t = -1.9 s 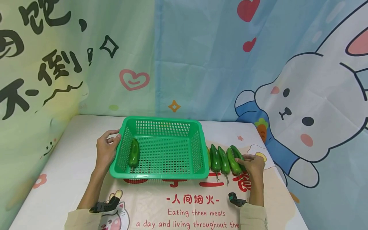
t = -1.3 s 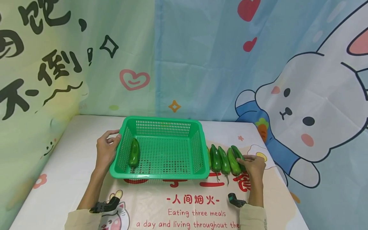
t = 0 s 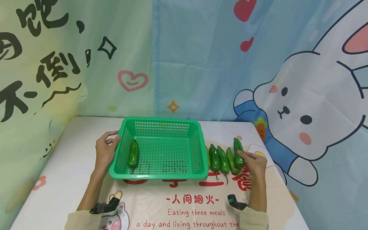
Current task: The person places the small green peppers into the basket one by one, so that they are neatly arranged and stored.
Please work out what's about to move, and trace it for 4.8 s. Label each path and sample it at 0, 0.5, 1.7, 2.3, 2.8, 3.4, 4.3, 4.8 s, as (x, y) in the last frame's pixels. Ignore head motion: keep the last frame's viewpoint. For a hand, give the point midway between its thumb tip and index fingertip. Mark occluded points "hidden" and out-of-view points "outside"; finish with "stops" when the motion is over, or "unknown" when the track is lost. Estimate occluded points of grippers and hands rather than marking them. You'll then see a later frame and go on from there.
dark green pepper: (239, 153) (236, 152) (229, 149) (225, 148) (221, 147) (216, 148) (213, 149) (211, 149)
right hand: (244, 151) (240, 150) (234, 146) (231, 145) (227, 145) (222, 145) (219, 147) (218, 147)

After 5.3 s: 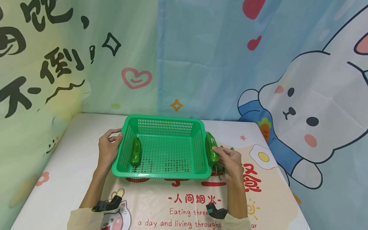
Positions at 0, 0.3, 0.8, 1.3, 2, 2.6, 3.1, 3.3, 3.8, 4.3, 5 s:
dark green pepper: (212, 149) (211, 148) (198, 143) (187, 142) (171, 143) (157, 145) (149, 146) (147, 146) (145, 149) (143, 150) (146, 151)
right hand: (218, 146) (216, 145) (204, 142) (194, 141) (177, 142) (164, 143) (157, 147) (156, 146) (154, 145) (153, 146) (154, 149)

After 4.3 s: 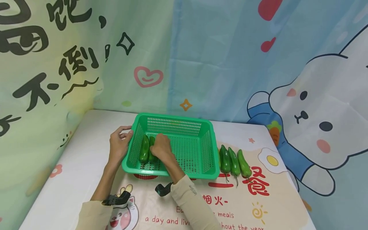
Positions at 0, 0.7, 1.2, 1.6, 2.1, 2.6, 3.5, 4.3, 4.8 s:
right hand: (161, 145) (162, 147) (177, 146) (187, 143) (200, 142) (214, 143) (237, 148) (247, 152) (249, 158)

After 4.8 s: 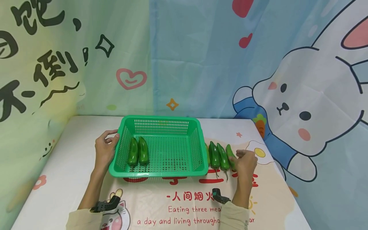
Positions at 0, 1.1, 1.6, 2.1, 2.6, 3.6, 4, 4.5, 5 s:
light green pepper: (232, 158) (232, 156) (231, 155) (232, 156) (234, 157) (234, 156) (234, 155) (232, 152) (228, 149)

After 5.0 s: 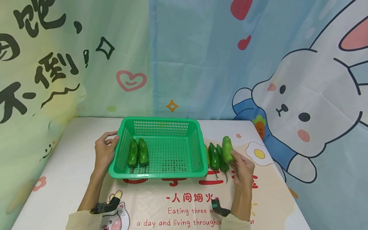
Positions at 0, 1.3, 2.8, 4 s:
light green pepper: (227, 150) (216, 145) (206, 144) (190, 141)
right hand: (236, 148) (224, 143) (215, 142) (198, 141)

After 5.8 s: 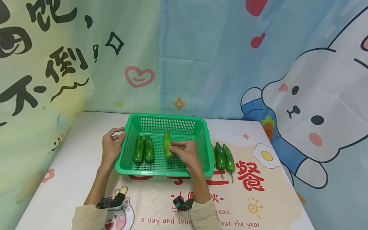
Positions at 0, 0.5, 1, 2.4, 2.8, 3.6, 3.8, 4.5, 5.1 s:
light green pepper: (167, 145) (164, 147) (162, 149) (157, 147) (159, 147) (164, 148) stops
right hand: (176, 145) (171, 147) (168, 148) (166, 147) (166, 148) (171, 148) (174, 147) (193, 140) (217, 141)

